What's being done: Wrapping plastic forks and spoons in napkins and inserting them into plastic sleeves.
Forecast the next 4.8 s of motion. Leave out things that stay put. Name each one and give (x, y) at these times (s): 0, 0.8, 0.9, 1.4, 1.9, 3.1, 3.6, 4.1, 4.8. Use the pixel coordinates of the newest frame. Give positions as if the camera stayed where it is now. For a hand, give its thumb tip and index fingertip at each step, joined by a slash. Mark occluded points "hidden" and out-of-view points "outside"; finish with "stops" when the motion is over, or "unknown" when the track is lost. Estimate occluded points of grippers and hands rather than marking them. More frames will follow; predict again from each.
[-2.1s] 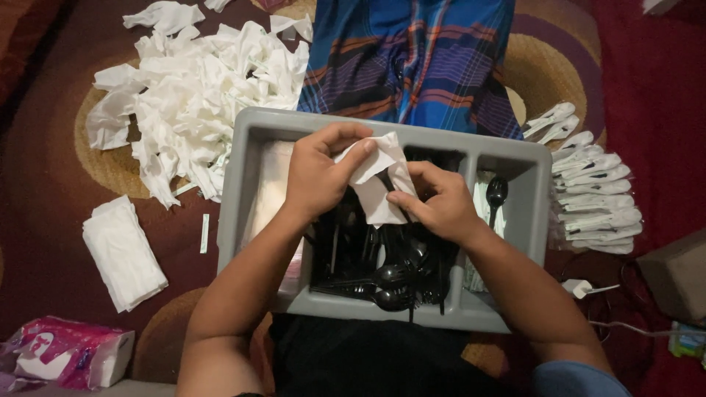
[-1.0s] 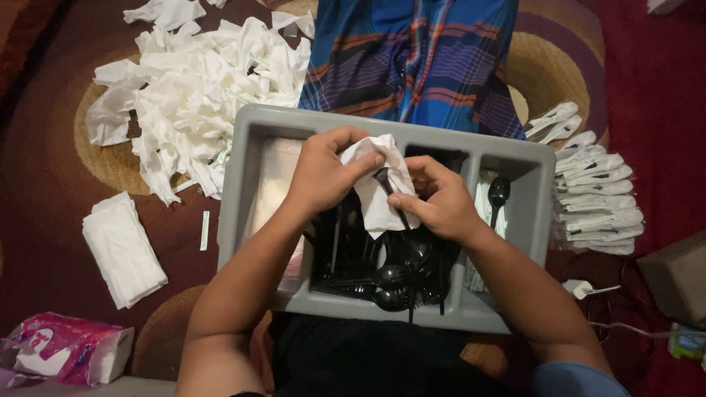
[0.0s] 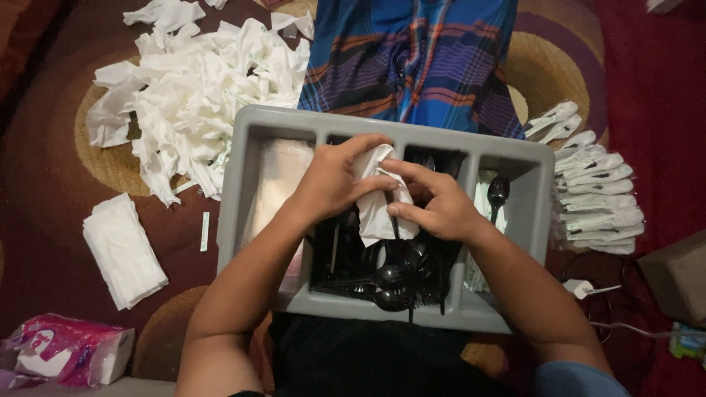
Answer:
white napkin with black plastic cutlery: (383, 194) (389, 181) (390, 181) (389, 187) (383, 190) (368, 161) (379, 185) (386, 187) (425, 136)
left hand: (395, 186)/(388, 142) (395, 164)/(390, 152) (395, 163)/(397, 155) (391, 162)/(388, 157) (386, 173)/(385, 156) (358, 133)/(342, 113) (376, 157)/(362, 127) (381, 158)/(378, 138) (400, 180)/(395, 158)
right hand: (392, 210)/(386, 161) (391, 195)/(393, 157) (391, 196)/(392, 162) (389, 200)/(390, 174) (385, 205)/(383, 194) (394, 204)/(399, 206) (391, 230)/(395, 150) (393, 238)/(394, 151) (401, 185)/(452, 106)

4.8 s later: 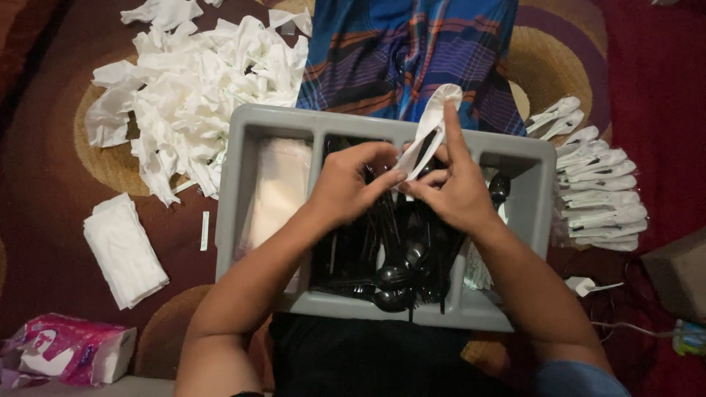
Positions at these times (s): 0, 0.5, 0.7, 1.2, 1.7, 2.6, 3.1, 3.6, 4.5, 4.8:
white napkin with black plastic cutlery: (427, 132) (439, 125) (440, 125) (443, 125) (442, 125) (443, 122) (448, 122) stops
left hand: (401, 177)/(397, 155) (403, 178)/(405, 165) (404, 180)/(407, 168) (404, 182)/(407, 169) (403, 180)/(405, 172) (407, 184)/(411, 178) (406, 181)/(410, 172) stops
right hand: (403, 182)/(455, 102) (412, 173)/(474, 98) (414, 172)/(473, 99) (414, 172)/(476, 96) (413, 172)/(476, 97) (419, 164)/(471, 100) (417, 163)/(478, 100) (419, 160)/(486, 102) (413, 167)/(490, 105) (412, 169)/(486, 108)

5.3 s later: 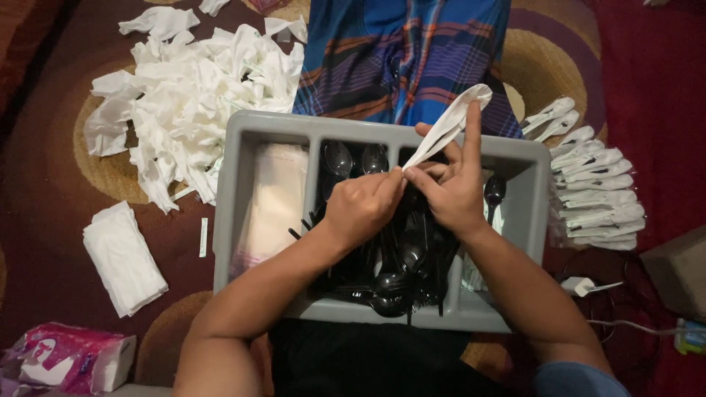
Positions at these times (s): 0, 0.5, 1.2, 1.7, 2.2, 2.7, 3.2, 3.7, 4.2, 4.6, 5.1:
white napkin with black plastic cutlery: (448, 125) (450, 128) (434, 111) (420, 104) (416, 98) (423, 101) (426, 102) (428, 105) (427, 106) (441, 113) (453, 128)
paper-wrapped toothpick: hidden hidden hidden hidden hidden hidden hidden (486, 177) (504, 187) (462, 175) (428, 177)
left hand: (401, 177)/(399, 171) (395, 181)/(398, 175) (398, 177)/(398, 176) (385, 172)/(387, 173) (384, 168)/(383, 166) (389, 170)/(387, 168) (388, 170)/(386, 167) (388, 171)/(388, 168) (387, 172)/(387, 169) (396, 181)/(398, 176) (405, 189)/(406, 185)
right hand: (409, 171)/(482, 108) (410, 171)/(491, 115) (412, 183)/(476, 111) (516, 191)/(509, 181) (481, 200)/(492, 194) (478, 190)/(487, 194) (485, 193)/(494, 195) (495, 186)/(498, 191) (496, 187)/(512, 195) (466, 166)/(463, 171) (424, 171)/(431, 174)

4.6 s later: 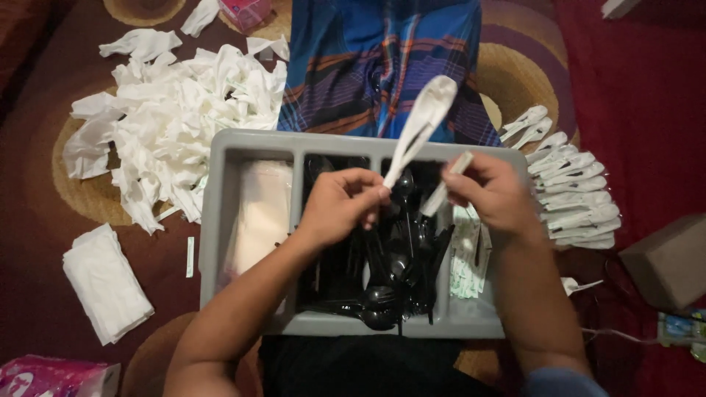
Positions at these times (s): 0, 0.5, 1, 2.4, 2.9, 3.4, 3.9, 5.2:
white napkin with black plastic cutlery: (422, 126) (434, 139) (434, 146) (434, 151) (340, 89) (286, 66) (289, 72) (423, 127)
paper-wrapped toothpick: (446, 184) (414, 187) (415, 184) (418, 180) (335, 109) hidden hidden (409, 157)
left hand: (382, 192)/(384, 188) (392, 200)/(392, 196) (393, 204)/(395, 200) (390, 205)/(395, 204) (314, 156)/(320, 150) (281, 119)/(280, 119) (284, 124)/(282, 124) (387, 190)/(391, 187)
right hand: (449, 176)/(447, 180) (409, 182)/(416, 184) (413, 180)/(427, 184) (405, 182)/(414, 176) (472, 136)/(475, 129) (453, 140)/(453, 131) (441, 138)/(441, 132) (391, 169)/(404, 165)

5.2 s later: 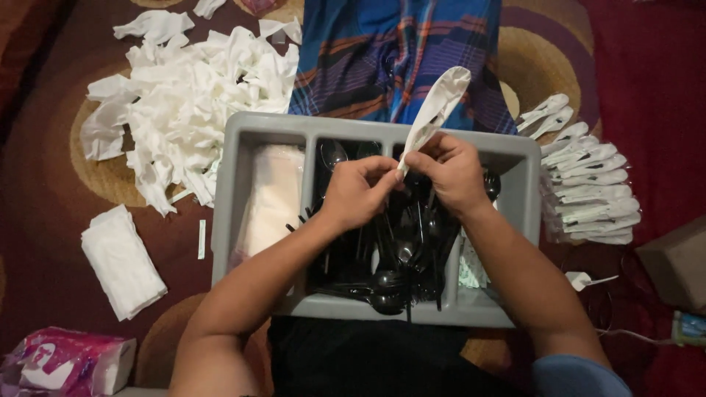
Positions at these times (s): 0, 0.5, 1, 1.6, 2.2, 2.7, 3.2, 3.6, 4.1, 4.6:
white napkin with black plastic cutlery: (435, 114) (525, 60) (498, 76) (495, 78) (408, 189) (436, 151) (467, 134) (411, 163) (412, 161) (424, 155)
paper-wrapped toothpick: (419, 144) (490, 93) (471, 108) (470, 108) hidden hidden hidden hidden hidden hidden
clear plastic sleeve: hidden hidden hidden (269, 195) (363, 196) (395, 211) (402, 206) (351, 136) (358, 137) (363, 142)
left hand: (396, 177)/(400, 175) (258, 164)/(266, 155) (274, 157)/(274, 152) (273, 129)/(274, 126) (364, 163)/(367, 154) (389, 182)/(374, 137) (388, 190)/(390, 182) (368, 150)/(361, 142) (371, 154)/(365, 143) (372, 160)/(369, 145)
right hand: (401, 156)/(414, 153) (492, 97)/(495, 92) (462, 107)/(473, 110) (460, 109)/(476, 111) (398, 232)/(396, 214) (405, 193)/(409, 169) (421, 171)/(423, 143) (395, 202)/(391, 170) (392, 196)/(398, 178) (401, 184)/(407, 169)

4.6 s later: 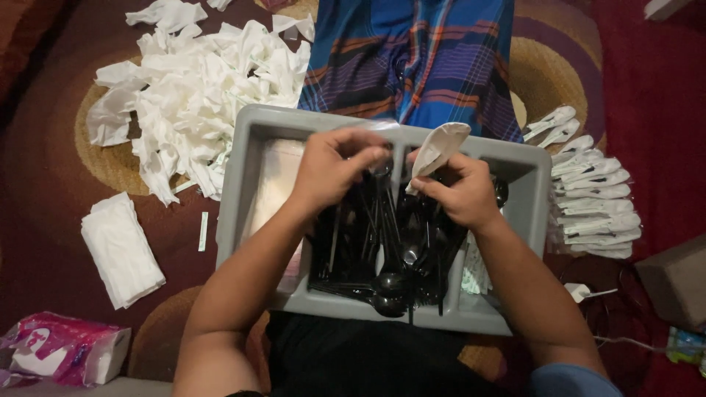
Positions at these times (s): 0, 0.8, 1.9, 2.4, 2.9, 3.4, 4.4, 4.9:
white napkin with black plastic cutlery: (436, 153) (394, 182) (399, 184) (391, 187) (392, 186) (391, 189) (404, 170) (399, 153)
paper-wrapped toothpick: hidden (406, 213) (411, 213) (404, 217) (406, 214) (405, 216) (409, 202) (406, 188)
clear plastic sleeve: (375, 137) (339, 111) (341, 109) (350, 114) (350, 118) (356, 120) (390, 122) (382, 100)
left hand: (383, 155)/(381, 140) (351, 119)/(339, 104) (351, 127)/(342, 105) (361, 130)/(351, 102) (365, 144)/(358, 107) (370, 147)/(359, 109) (399, 187)/(398, 144) (404, 188)/(400, 160)
right hand: (411, 181)/(417, 166) (405, 223)/(411, 213) (409, 225)/(414, 214) (404, 225)/(408, 216) (404, 225)/(409, 215) (405, 225)/(409, 216) (408, 210)/(415, 201) (408, 195)/(427, 160)

